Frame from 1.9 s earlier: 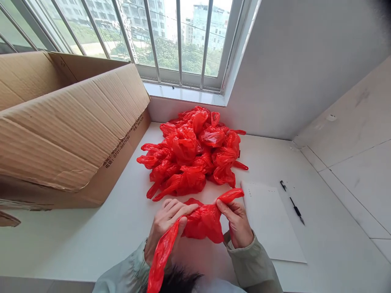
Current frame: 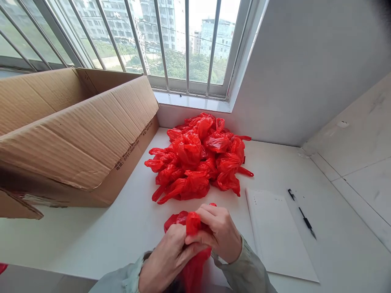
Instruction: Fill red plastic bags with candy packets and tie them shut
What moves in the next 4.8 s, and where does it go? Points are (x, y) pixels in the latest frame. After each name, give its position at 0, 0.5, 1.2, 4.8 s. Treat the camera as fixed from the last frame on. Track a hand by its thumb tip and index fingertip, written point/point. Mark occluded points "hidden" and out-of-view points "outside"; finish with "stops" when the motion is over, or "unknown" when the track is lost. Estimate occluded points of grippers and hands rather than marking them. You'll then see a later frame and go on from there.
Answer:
red plastic bag: (191, 248) (188, 236) (186, 246) hidden
left hand: (204, 240)/(198, 253) (193, 225)/(200, 230) (188, 244)/(194, 255) (153, 204)/(148, 190)
right hand: (190, 235)/(196, 231) (200, 248)/(200, 254) (194, 229)/(187, 226) (202, 192)/(191, 180)

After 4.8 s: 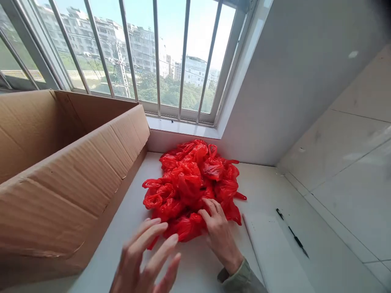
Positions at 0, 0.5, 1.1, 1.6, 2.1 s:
red plastic bag with candy: (186, 226) (210, 225) (218, 233) (211, 239) (213, 256)
left hand: (167, 257)/(172, 241) (206, 228)/(202, 228) (200, 231)/(203, 235) (203, 236)/(211, 234) (205, 266)/(209, 252)
right hand: (210, 227)/(198, 214) (220, 228)/(227, 211) (238, 224)/(232, 224) (220, 231)/(215, 230) (234, 266)/(234, 245)

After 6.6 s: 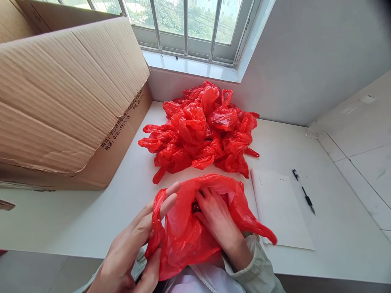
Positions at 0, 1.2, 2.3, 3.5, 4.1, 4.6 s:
left hand: (158, 250)/(165, 212) (162, 233)/(166, 208) (167, 227)/(175, 201) (165, 231)/(179, 208) (164, 232)/(179, 211) (167, 230)/(179, 214)
right hand: (203, 205)/(192, 192) (239, 209)/(232, 206) (205, 210)/(196, 195) (207, 211)/(201, 207) (208, 201)/(198, 200) (220, 201)/(215, 191)

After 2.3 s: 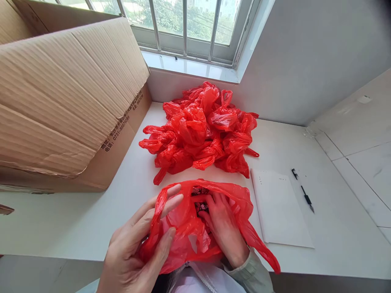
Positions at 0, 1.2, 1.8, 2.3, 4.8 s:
red plastic bag with candy: (199, 224) (198, 225) (197, 225) (199, 224) (214, 210)
left hand: (170, 228)/(178, 201) (168, 232)/(182, 209) (167, 233)/(183, 212) (170, 231)/(182, 214) unknown
right hand: (206, 210)/(198, 195) (208, 212)/(202, 207) (210, 202)/(199, 201) (222, 201)/(216, 192) (342, 215)/(328, 200)

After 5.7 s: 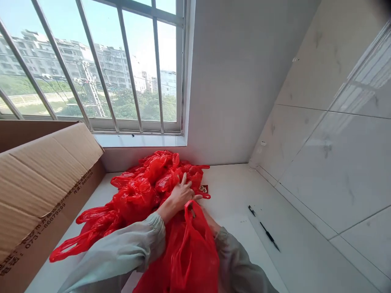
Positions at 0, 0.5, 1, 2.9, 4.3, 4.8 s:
red plastic bag with candy: (186, 256) (186, 256) (180, 268) outside outside outside
small dark red candy packet: (204, 190) (199, 189) (217, 201) stops
left hand: (199, 197)/(195, 197) (187, 192)/(184, 186) (186, 204)/(192, 206) outside unknown

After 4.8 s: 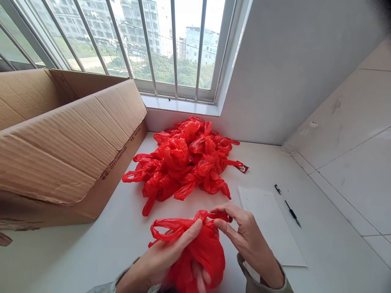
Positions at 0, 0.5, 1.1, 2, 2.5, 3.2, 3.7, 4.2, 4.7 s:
red plastic bag with candy: (197, 254) (194, 255) (196, 258) (206, 227) (199, 229) (185, 238) (178, 250) (175, 243) (176, 247)
right hand: (215, 217)/(209, 215) (207, 274)/(209, 276) (198, 248)/(193, 212) (237, 204)/(234, 209) (232, 201)/(230, 205) (218, 201)/(217, 206) (181, 241)/(173, 209) (191, 230)/(195, 244) (183, 228)/(176, 237)

